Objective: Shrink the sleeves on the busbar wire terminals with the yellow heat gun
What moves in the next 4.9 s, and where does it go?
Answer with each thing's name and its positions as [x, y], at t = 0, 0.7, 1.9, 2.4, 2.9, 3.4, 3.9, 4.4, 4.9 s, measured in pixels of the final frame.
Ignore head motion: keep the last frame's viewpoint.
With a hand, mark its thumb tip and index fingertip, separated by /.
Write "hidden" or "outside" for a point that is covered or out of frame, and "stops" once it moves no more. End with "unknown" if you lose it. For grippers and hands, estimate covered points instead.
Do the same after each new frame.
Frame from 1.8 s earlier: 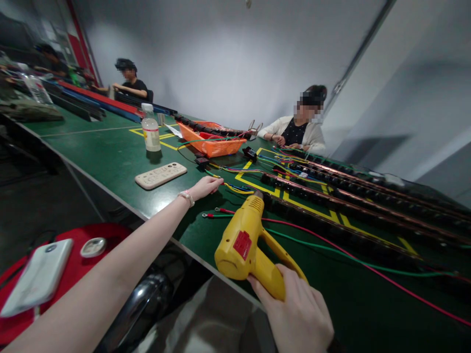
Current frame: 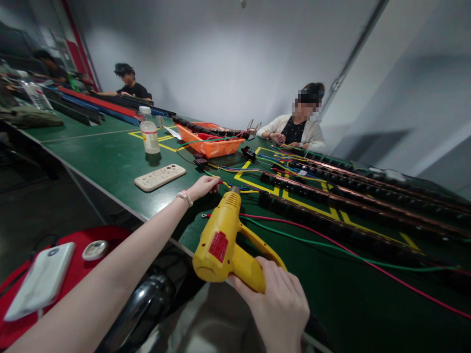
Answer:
yellow heat gun: [223, 242] [249, 244] [202, 232] [211, 242] [239, 245] [246, 241] [228, 242] [204, 236] [204, 236]
yellow and blue busbar wires with terminals: [227, 185] [233, 189] [235, 190] [236, 189] [232, 190] [234, 190] [229, 187] [235, 190] [236, 190]
right hand: [235, 272]/[257, 260] [260, 275]/[285, 268] [208, 259]/[232, 249] [222, 272]/[245, 258] [250, 277]/[273, 266] [256, 271]/[280, 266] [237, 275]/[260, 266] [212, 264]/[236, 252] [214, 265]/[235, 245]

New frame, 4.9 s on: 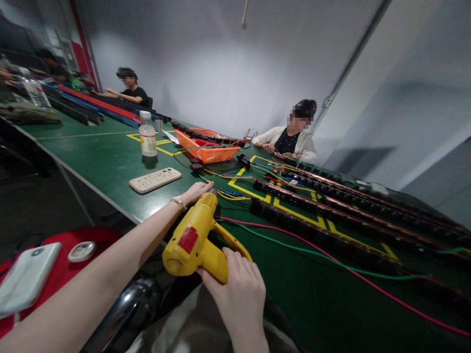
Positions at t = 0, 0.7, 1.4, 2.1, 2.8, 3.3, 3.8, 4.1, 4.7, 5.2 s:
yellow heat gun: [195, 239] [221, 248] [235, 243] [204, 243] [193, 238] [199, 240] [224, 249] [236, 248] [210, 241] [209, 239]
yellow and blue busbar wires with terminals: [229, 196] [222, 193] [227, 196] [233, 195] [228, 196] [228, 195] [224, 195] [227, 196] [238, 200] [237, 200]
left hand: [217, 183]/[206, 195] [217, 185]/[207, 197] [217, 186]/[207, 198] [215, 181]/[208, 195] [216, 182]/[208, 195] [216, 183]/[207, 196] [218, 187]/[212, 199] [218, 191]/[215, 199] [218, 201]/[222, 189] [217, 191]/[219, 195]
right hand: [203, 268]/[224, 249] [231, 279]/[252, 268] [242, 273]/[264, 269] [212, 273]/[233, 265] [197, 267]/[222, 255] [204, 269]/[226, 258] [233, 280]/[256, 268] [244, 279]/[267, 271] [216, 270]/[238, 260] [214, 268]/[236, 258]

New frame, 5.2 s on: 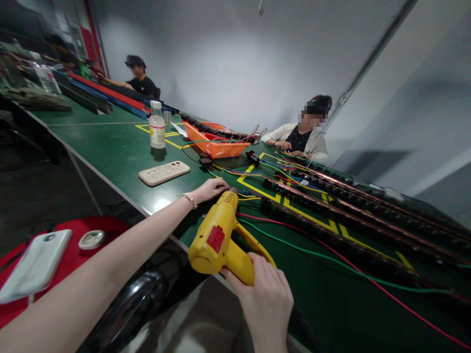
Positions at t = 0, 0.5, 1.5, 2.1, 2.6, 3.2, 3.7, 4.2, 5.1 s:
yellow heat gun: [219, 237] [216, 235] [240, 244] [244, 240] [216, 237] [212, 235] [240, 246] [239, 246] [209, 232]
yellow and blue busbar wires with terminals: [246, 198] [244, 198] [235, 194] [235, 194] [245, 198] [242, 198] [235, 194] [237, 195] [244, 197]
right hand: [225, 267]/[247, 258] [228, 266]/[245, 255] [251, 281]/[272, 267] [228, 267]/[260, 239] [189, 272]/[234, 216] [188, 276]/[232, 218] [219, 286]/[259, 230] [215, 277]/[261, 234] [184, 267]/[229, 217]

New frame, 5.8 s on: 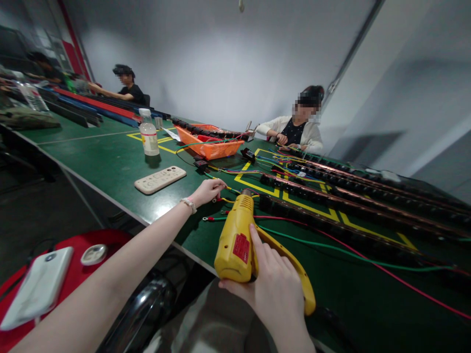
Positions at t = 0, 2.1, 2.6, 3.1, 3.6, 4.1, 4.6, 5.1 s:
yellow heat gun: [240, 241] [244, 247] [244, 247] [245, 245] [228, 241] [219, 235] [236, 242] [241, 244]
yellow and blue busbar wires with terminals: [232, 192] [236, 193] [235, 191] [235, 191] [245, 194] [244, 194] [234, 189] [237, 192]
left hand: [226, 187]/[226, 189] [233, 189]/[231, 190] [230, 184]/[232, 182] [228, 184]/[232, 183] stops

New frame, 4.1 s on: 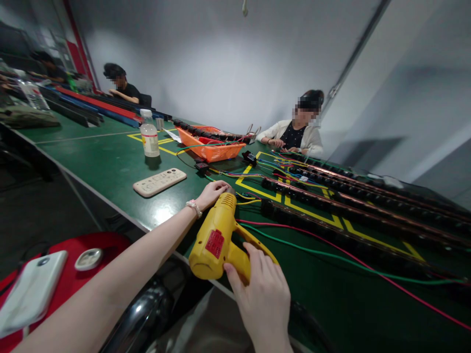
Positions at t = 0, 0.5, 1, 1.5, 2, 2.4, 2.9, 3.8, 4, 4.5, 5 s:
yellow heat gun: [219, 240] [236, 248] [241, 250] [214, 240] [214, 239] [233, 247] [242, 252] [229, 243] [214, 235] [218, 237] [224, 239]
yellow and blue busbar wires with terminals: [245, 198] [235, 193] [238, 196] [247, 200] [245, 200] [235, 195] [237, 199] [233, 197] [246, 200] stops
left hand: [228, 187]/[230, 189] [229, 188]/[230, 189] [229, 187]/[231, 190] [228, 187]/[230, 190] [228, 187]/[230, 190] [228, 187]/[230, 190] [230, 190]/[224, 199] [230, 189]/[229, 188] stops
right hand: [228, 264]/[245, 248] [251, 284]/[268, 262] [253, 287]/[273, 266] [225, 273]/[244, 252] [225, 276]/[245, 251] [246, 283]/[266, 261] [256, 288]/[277, 267] [237, 276]/[257, 258] [226, 269]/[245, 250] [236, 269]/[250, 249] [243, 273]/[262, 258]

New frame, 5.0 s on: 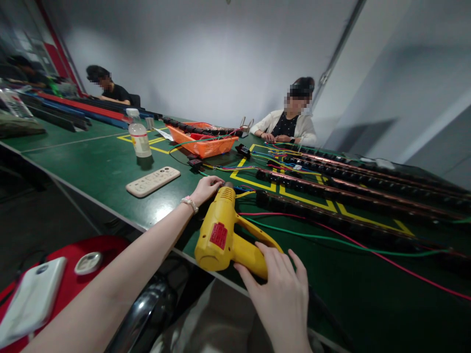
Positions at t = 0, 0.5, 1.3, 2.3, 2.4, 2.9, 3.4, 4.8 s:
yellow heat gun: [222, 232] [241, 238] [226, 232] [212, 229] [214, 230] [239, 238] stops
yellow and blue busbar wires with terminals: [243, 193] [229, 190] [229, 185] [240, 192] [240, 192] [231, 190] stops
right hand: [240, 262]/[258, 246] [258, 270]/[277, 259] [240, 265]/[261, 254] [227, 260]/[246, 246] [230, 261]/[249, 247] [258, 272]/[276, 257] [252, 256]/[266, 261] [259, 245]/[266, 251]

